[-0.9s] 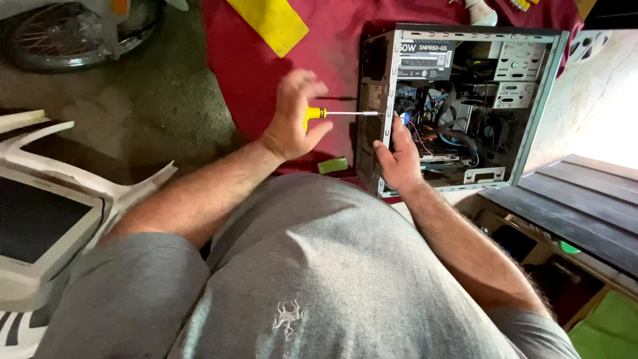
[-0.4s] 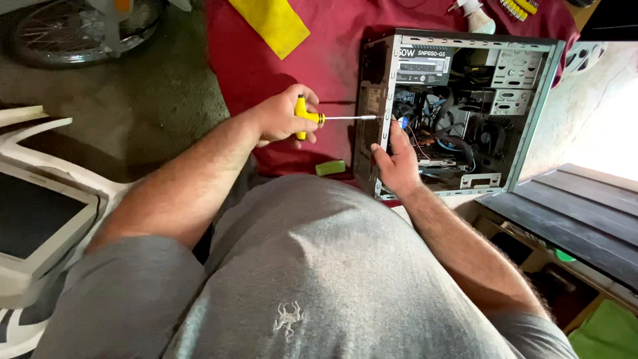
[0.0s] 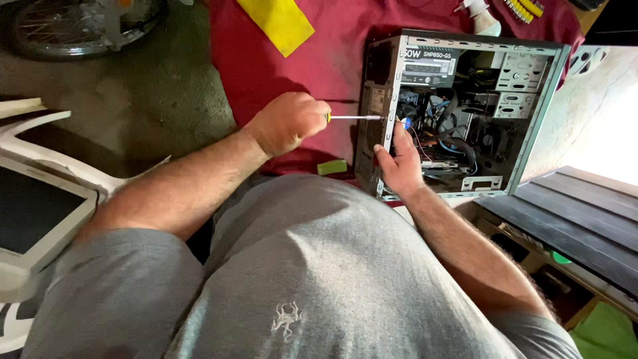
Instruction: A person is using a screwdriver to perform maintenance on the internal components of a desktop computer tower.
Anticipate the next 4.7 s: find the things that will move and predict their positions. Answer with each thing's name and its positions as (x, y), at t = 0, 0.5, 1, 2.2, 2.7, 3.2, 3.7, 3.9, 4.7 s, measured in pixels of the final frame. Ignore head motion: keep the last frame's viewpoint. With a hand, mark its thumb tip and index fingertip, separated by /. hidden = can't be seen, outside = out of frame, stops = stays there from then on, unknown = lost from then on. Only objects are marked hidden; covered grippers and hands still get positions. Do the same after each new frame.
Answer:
left hand: (324, 121)/(314, 127) (307, 100)/(303, 79) (318, 116)/(307, 87) (323, 118)/(320, 71) (311, 101)/(306, 95) (316, 111)/(313, 116) (305, 113)/(299, 93) (316, 132)/(322, 114) (331, 119)/(325, 119)

